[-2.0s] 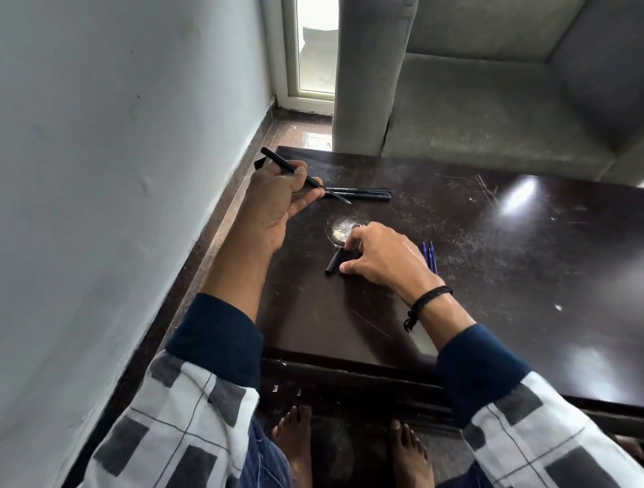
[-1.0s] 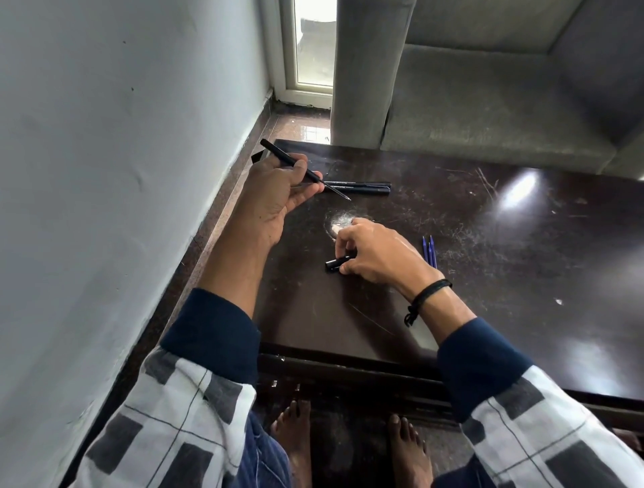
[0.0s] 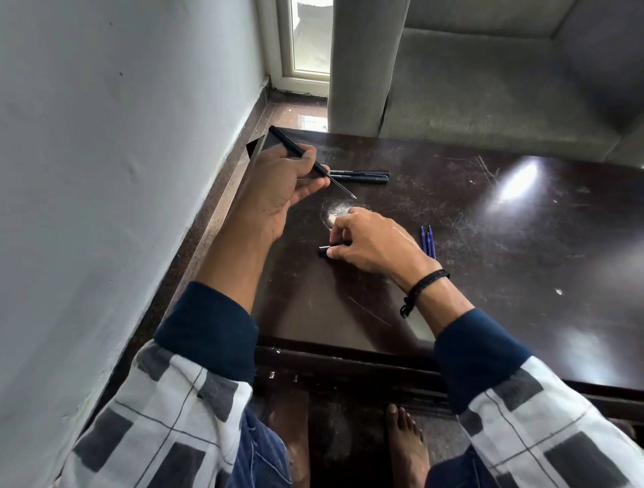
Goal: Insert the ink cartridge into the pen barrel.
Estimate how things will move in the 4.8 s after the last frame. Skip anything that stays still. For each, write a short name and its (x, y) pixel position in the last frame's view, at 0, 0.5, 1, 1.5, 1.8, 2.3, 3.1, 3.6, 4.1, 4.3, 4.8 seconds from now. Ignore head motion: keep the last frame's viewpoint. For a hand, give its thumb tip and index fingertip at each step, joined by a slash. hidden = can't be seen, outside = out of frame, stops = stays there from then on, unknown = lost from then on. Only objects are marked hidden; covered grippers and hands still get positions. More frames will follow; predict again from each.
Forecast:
black pen barrel: (301, 153) (308, 157) (300, 155) (302, 157) (302, 157) (301, 157) (324, 166) (333, 166) (329, 159) (333, 161) (345, 161)
blue pen tip section: hidden hidden (381, 240) (373, 236) (368, 210) (363, 203) (354, 197) (360, 207) hidden hidden hidden
left hand: (313, 155)/(317, 155) (321, 161)/(324, 160) (313, 161)/(318, 158) (316, 162)/(320, 159) (315, 162)/(320, 159) (314, 162)/(318, 159) (337, 171)/(339, 169) (345, 176)/(343, 169) (344, 171)/(341, 165) (346, 170)/(341, 166) (360, 171)/(357, 165)
right hand: (325, 250)/(332, 242) (325, 251)/(330, 239) (392, 232)/(385, 228) (375, 244)/(374, 236) (372, 224)/(368, 215) (371, 216)/(362, 205) (360, 209)/(360, 199) (358, 204)/(364, 197) (348, 201)/(360, 191) (347, 209)/(358, 200) (349, 209)/(358, 200)

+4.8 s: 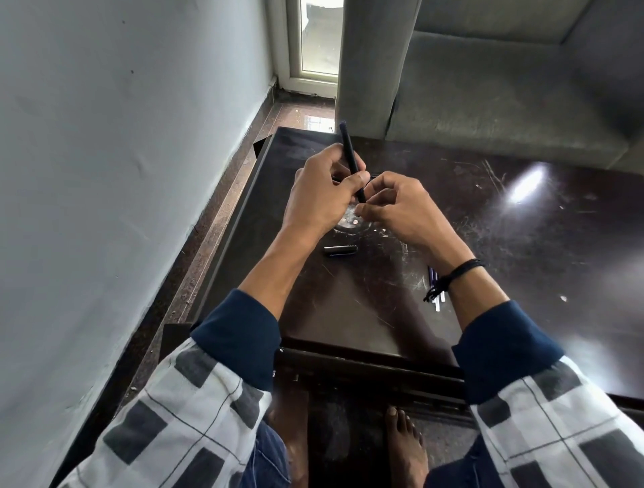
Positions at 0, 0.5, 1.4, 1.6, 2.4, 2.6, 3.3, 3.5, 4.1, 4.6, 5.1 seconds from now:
black pen barrel: (352, 162) (354, 164) (347, 161) (346, 161) (350, 163) (347, 161) (347, 162) (348, 165) (345, 164) (341, 163) (339, 162)
left hand: (367, 172)/(365, 166) (368, 177)/(366, 171) (363, 173)/(360, 165) (362, 171)/(357, 165) (366, 175)/(362, 169) (365, 173)/(360, 168) (365, 174)/(361, 169) (364, 174)/(360, 170) (359, 175)/(355, 170) (356, 174)/(352, 170) (353, 172)/(351, 168)
right hand: (355, 210)/(364, 201) (353, 213)/(363, 203) (361, 205)/(357, 197) (355, 207)/(363, 196) (358, 206)/(366, 200) (356, 204)/(361, 197) (352, 200)/(360, 197) (356, 210)/(365, 200) (361, 206)/(367, 198) (361, 203)/(363, 197) (363, 200)/(362, 197)

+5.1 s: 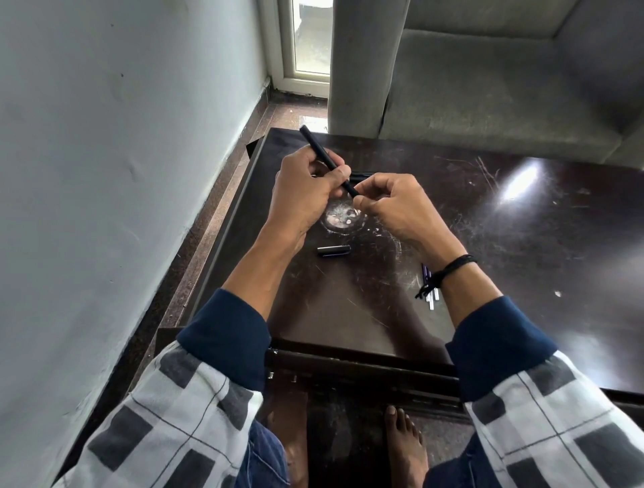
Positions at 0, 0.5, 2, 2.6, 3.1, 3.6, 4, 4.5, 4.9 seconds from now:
black pen barrel: (329, 162) (326, 162) (324, 160) (319, 161) (292, 157) (294, 157) stops
black pen cap: (334, 251) (334, 251) (334, 251) (334, 251) (334, 251) (332, 254) (332, 255) (334, 247) (359, 198)
left hand: (343, 171)/(342, 167) (341, 171)/(340, 166) (339, 166)/(339, 161) (336, 167)/(337, 163) (305, 157)/(303, 153) (309, 158)/(308, 154) stops
right hand: (354, 200)/(354, 196) (351, 196)/(352, 195) (352, 194)/(356, 198) (352, 187)/(361, 199) (331, 251)/(333, 235) (333, 259)/(332, 246) (334, 260)/(329, 245) (341, 250)/(327, 241) (357, 211)/(347, 198)

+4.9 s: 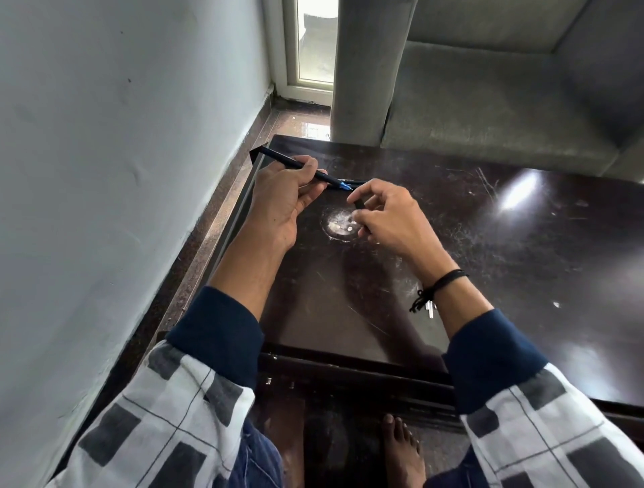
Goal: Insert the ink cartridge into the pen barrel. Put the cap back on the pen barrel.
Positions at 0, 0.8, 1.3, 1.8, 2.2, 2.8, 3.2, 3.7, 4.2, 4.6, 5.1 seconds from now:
black pen barrel: (301, 167) (310, 170) (310, 170) (313, 170) (318, 174) stops
black pen cap: (360, 206) (371, 221) hidden hidden hidden hidden hidden hidden hidden hidden hidden
blue pen tip section: (345, 186) (353, 192) (354, 194) (356, 195) (360, 198) stops
left hand: (316, 164)/(314, 162) (326, 170)/(324, 167) (326, 170)/(325, 167) (328, 171)/(328, 169) (333, 174)/(334, 172) (334, 176)/(335, 172) (330, 174)/(331, 171) (334, 180)/(334, 177) (331, 175)/(330, 172) (334, 181)/(334, 176) (332, 174)/(330, 172)
right hand: (358, 219)/(349, 206) (358, 199)/(355, 198) (354, 201)/(353, 203) (352, 202)/(353, 204) (351, 201)/(353, 206) (351, 202)/(351, 205) (351, 200)/(351, 204) (353, 199)/(355, 207) (349, 200)/(357, 207) (350, 207)/(359, 213) (352, 211)/(359, 212)

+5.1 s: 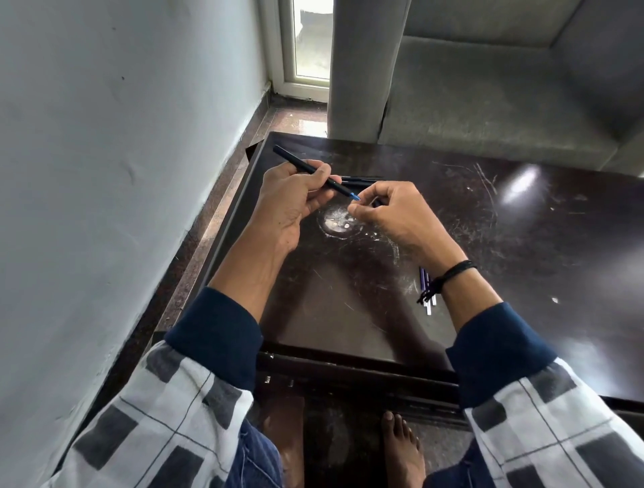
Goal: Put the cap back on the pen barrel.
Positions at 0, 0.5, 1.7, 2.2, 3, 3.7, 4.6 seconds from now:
black pen barrel: (313, 172) (315, 174) (313, 172) (313, 172) (315, 176) (323, 184) (344, 186)
black pen cap: hidden (373, 232) (371, 239) (368, 238) (364, 224) (357, 210) (381, 196)
blue pen tip section: (355, 197) (357, 201) (355, 201) (354, 201) (348, 210) hidden hidden
left hand: (328, 171)/(326, 168) (329, 173)/(328, 170) (328, 172)/(327, 168) (327, 172)/(326, 170) (327, 175)/(329, 174) (342, 190)/(341, 189) (308, 172)/(301, 170)
right hand: (348, 208)/(356, 209) (372, 245)/(358, 239) (370, 255)/(361, 239) (367, 252)/(363, 237) (359, 226)/(354, 217) (356, 215)/(353, 206) (380, 195)/(376, 188)

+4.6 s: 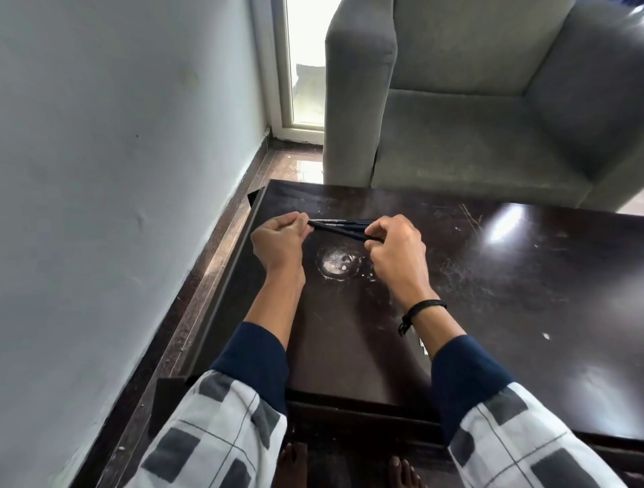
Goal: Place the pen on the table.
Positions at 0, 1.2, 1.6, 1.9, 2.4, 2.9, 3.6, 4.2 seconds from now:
black pen barrel: (340, 230) (338, 230) (338, 230) (338, 230) (338, 230) (333, 228) (390, 316) (387, 310)
bunch of blue ink refills: (424, 346) (424, 346) (421, 325) (337, 327) (281, 298) (288, 295) stops
pair of black capped pens: (344, 223) (344, 223) (344, 223) (344, 223) (344, 223) (334, 221) (402, 314) (398, 305)
left hand: (306, 219)/(300, 217) (307, 232)/(310, 224) (289, 223)/(294, 214) (256, 219)/(259, 209) (252, 216)/(255, 206) (260, 218)/(263, 209) (287, 350)/(302, 287) (285, 340)/(300, 305)
right hand: (374, 239)/(370, 232) (406, 238)/(399, 235) (418, 305)/(417, 288) (343, 307)/(338, 294) (289, 273)/(291, 272) (347, 229)/(333, 217) (413, 295)/(376, 300) (403, 272)/(384, 261)

